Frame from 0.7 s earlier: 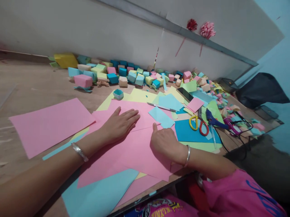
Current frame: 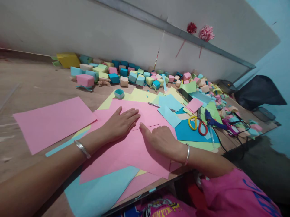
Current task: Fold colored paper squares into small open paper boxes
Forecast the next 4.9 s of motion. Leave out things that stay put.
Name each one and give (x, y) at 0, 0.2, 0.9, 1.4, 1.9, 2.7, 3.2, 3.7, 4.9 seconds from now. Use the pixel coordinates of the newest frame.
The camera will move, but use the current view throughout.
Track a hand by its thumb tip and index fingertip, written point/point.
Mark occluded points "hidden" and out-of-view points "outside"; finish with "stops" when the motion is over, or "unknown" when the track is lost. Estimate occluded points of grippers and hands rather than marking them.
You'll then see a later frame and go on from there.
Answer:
pink paper square: (144, 119) (143, 120) (132, 116) (132, 102) (129, 105) (128, 110) (128, 110) (127, 107) (130, 104)
left hand: (135, 123)/(141, 117) (135, 123)/(141, 117) (122, 109)/(125, 101) (115, 99)/(121, 99) (120, 105)/(121, 103) (120, 108)/(118, 105) (120, 107)/(118, 103) (118, 104)/(108, 95) (126, 111)/(120, 97)
right hand: (153, 135)/(142, 124) (162, 136)/(158, 124) (143, 115)/(146, 115) (147, 107)/(146, 108) (149, 101)/(141, 101) (143, 105)/(140, 103) (144, 103)/(140, 102) (139, 110)/(137, 102) (143, 101)/(141, 98)

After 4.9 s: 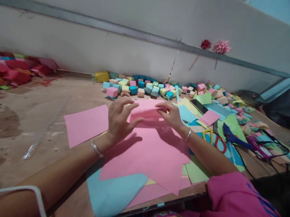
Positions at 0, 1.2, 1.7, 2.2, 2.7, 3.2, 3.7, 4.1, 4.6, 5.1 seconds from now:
pink paper square: (146, 112) (149, 126) (150, 127) (149, 129) (152, 135) (158, 135) (154, 134) (147, 145) (149, 151) (148, 146)
left hand: (142, 118)/(139, 106) (146, 115)/(143, 118) (146, 116)/(141, 121) (145, 114)/(141, 120) (147, 117)/(142, 123) (147, 118)/(143, 124) (146, 115)/(141, 119) (151, 123)/(142, 129) (155, 129)/(143, 135) (153, 128)/(142, 133)
right hand: (158, 110)/(155, 107) (155, 111)/(157, 117) (156, 111)/(159, 120) (155, 113)/(157, 117) (156, 114)/(158, 119) (159, 113)/(161, 118) (157, 112)/(159, 117) (155, 107)/(157, 120) (152, 125)/(163, 127) (150, 121)/(157, 124)

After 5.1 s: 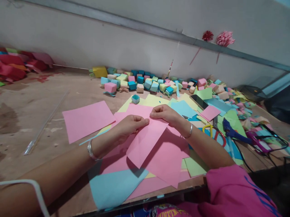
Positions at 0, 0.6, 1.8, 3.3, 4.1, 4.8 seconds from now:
pink paper square: (147, 141) (152, 121) (140, 121) (147, 121) (142, 122) (143, 120)
left hand: (152, 123)/(140, 128) (144, 120)/(136, 124) (159, 143)/(156, 123) (151, 137)/(147, 120) (133, 123)/(129, 126) (129, 116)/(130, 110)
right hand: (149, 117)/(156, 119) (159, 108)/(164, 111) (155, 115)/(155, 116) (156, 116)/(156, 117) (156, 116)/(156, 117) (155, 110)/(157, 113)

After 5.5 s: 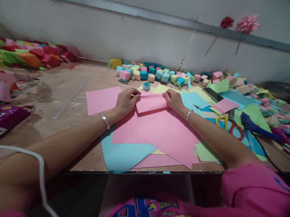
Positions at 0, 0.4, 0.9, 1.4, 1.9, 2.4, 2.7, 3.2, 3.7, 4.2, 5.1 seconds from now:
pink paper square: (151, 103) (153, 101) (153, 102) (147, 115) (160, 94) (157, 96) (150, 92) (154, 100) (147, 100) (145, 97) (150, 98)
left hand: (139, 97)/(140, 96) (142, 95)/(141, 93) (143, 97)/(141, 99) (150, 105)/(143, 109) (139, 97)/(137, 101) (146, 95)/(144, 100) (140, 93)/(138, 99) (149, 95)/(154, 101) (143, 97)/(144, 95) (141, 96)/(143, 93) (141, 93)/(140, 94)
right hand: (164, 94)/(167, 97) (168, 89)/(169, 95) (165, 91)/(167, 95) (158, 96)/(162, 101) (170, 88)/(174, 90) (153, 105)/(160, 108) (159, 94)/(158, 99) (151, 101)/(159, 105) (158, 100)/(161, 99) (159, 100)/(153, 99) (160, 95)/(166, 97)

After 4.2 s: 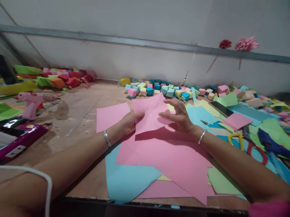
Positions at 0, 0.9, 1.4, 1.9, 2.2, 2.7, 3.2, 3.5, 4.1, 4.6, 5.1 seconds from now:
pink paper square: (151, 114) (157, 115) (157, 119) (157, 122) (157, 124) (155, 126) (156, 125) (156, 125) (160, 125) stops
left hand: (148, 113)/(150, 109) (148, 111)/(147, 111) (149, 115)/(149, 113) (147, 117)/(148, 115) (149, 118)/(151, 119) (147, 120)/(149, 123) (146, 121)/(150, 123) (147, 120)/(149, 123) (160, 118)/(152, 121) (160, 122)/(157, 124) (159, 132)/(161, 124)
right hand: (166, 117)/(160, 116) (167, 112)/(172, 114) (170, 110)/(168, 110) (170, 113)/(170, 116) (169, 117)/(169, 120) (168, 118)/(167, 122) stops

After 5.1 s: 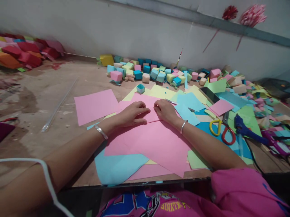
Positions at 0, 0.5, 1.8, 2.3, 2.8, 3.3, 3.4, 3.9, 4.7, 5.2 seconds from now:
pink paper square: (150, 115) (152, 113) (147, 115) (147, 116) (138, 117) (139, 116) (139, 117) (139, 116) (148, 94) (140, 105)
left hand: (147, 122)/(149, 114) (146, 125)/(150, 114) (147, 126)/(146, 115) (152, 125)/(150, 111) (126, 125)/(128, 104) (131, 141)/(134, 129) (128, 142)/(132, 130) (136, 122)/(133, 105) (132, 85)/(137, 90) (131, 104)/(128, 101)
right hand: (156, 107)/(155, 109) (150, 128)/(148, 128) (151, 117)/(150, 110) (152, 115)/(151, 107) (153, 114)/(152, 113) (152, 113)/(152, 113) (153, 114)/(152, 113) (154, 114)/(151, 113) (162, 92)/(167, 98) (160, 106)/(152, 91)

